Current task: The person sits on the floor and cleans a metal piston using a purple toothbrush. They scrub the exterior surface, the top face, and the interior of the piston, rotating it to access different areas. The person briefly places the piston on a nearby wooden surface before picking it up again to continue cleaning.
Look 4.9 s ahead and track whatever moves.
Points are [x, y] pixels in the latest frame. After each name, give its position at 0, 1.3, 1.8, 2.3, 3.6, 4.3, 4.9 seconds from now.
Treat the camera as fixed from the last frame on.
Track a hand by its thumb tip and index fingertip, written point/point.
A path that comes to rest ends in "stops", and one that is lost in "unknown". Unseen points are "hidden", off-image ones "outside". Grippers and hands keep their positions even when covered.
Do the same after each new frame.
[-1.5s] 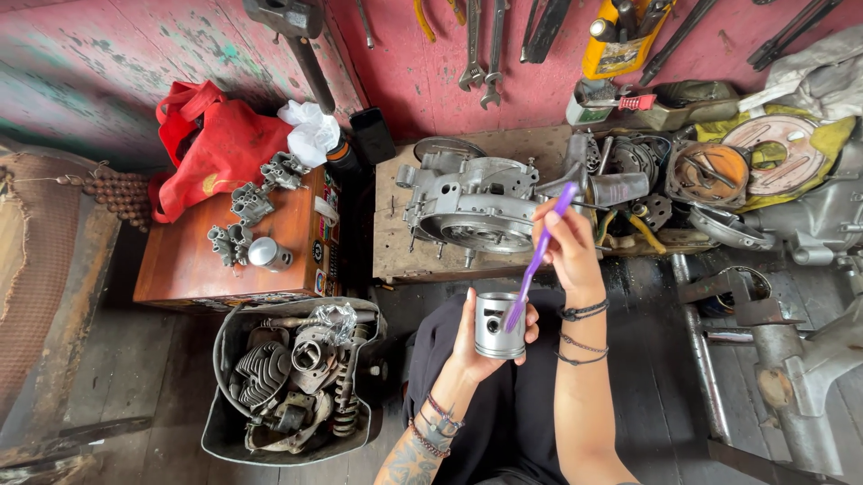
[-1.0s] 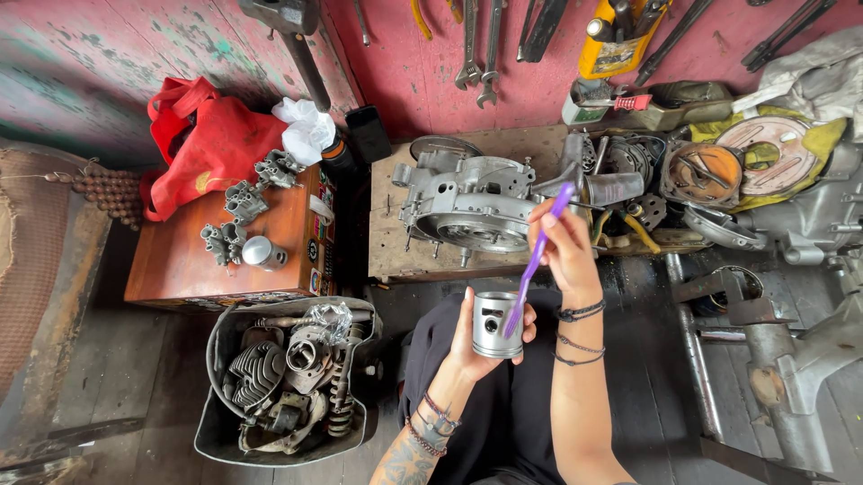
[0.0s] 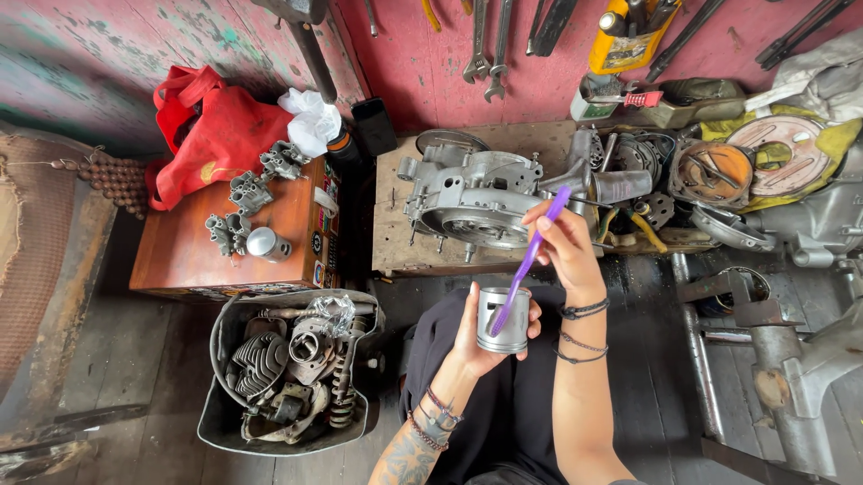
purple toothbrush: [530, 260] [549, 248] [524, 263] [529, 271] [541, 256] [550, 249] [546, 257]
right hand: [544, 219]/[527, 219] [569, 204]/[556, 216] [535, 220]/[521, 224] [537, 220]/[529, 236] [555, 210]/[541, 223] [569, 207]/[556, 220] [559, 211]/[545, 226]

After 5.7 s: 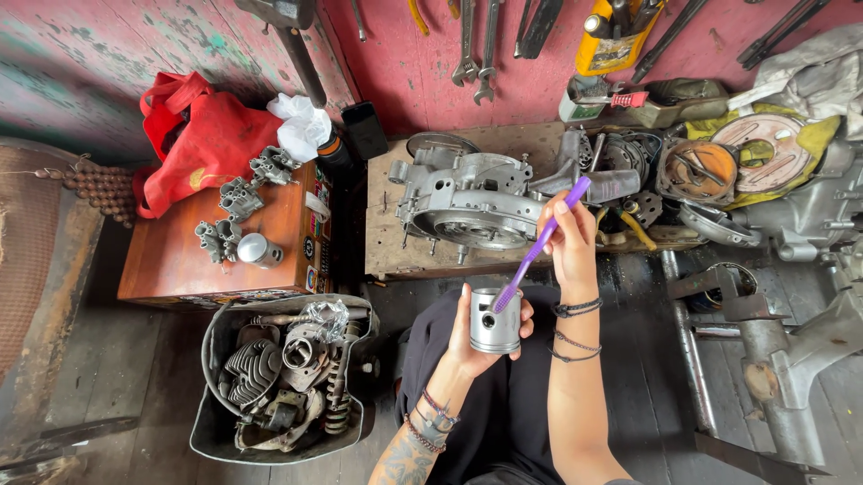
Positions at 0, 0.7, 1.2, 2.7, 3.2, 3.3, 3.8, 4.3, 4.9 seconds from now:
purple toothbrush: [539, 244] [530, 255] [535, 264] [532, 272] [525, 261] [527, 260] [521, 277] [521, 261] [551, 295]
right hand: [560, 203]/[547, 217] [548, 213]/[537, 229] [553, 217]/[544, 235] [544, 225]/[536, 244] [540, 219]/[530, 236] [543, 220]/[533, 237] [529, 233]/[521, 249] [538, 217]/[528, 232] [578, 280]/[574, 284]

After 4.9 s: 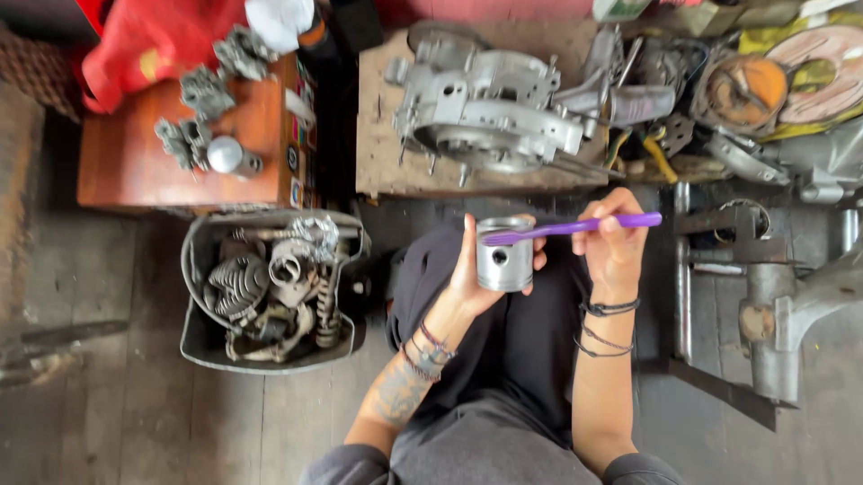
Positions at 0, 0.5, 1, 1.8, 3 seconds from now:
silver metal piston: [504, 255] [522, 250] [520, 270] [530, 293] [534, 285]
purple toothbrush: [573, 228] [594, 264] [588, 275] [617, 292] [630, 295]
left hand: [464, 213]/[532, 217] [487, 213]/[541, 214] [484, 234]/[537, 239] [499, 256]/[550, 255] [506, 274]/[528, 242]
right hand: [608, 213]/[601, 217] [638, 241]/[626, 249] [624, 251]/[617, 255] [665, 272]/[653, 279] [689, 283]/[662, 286]

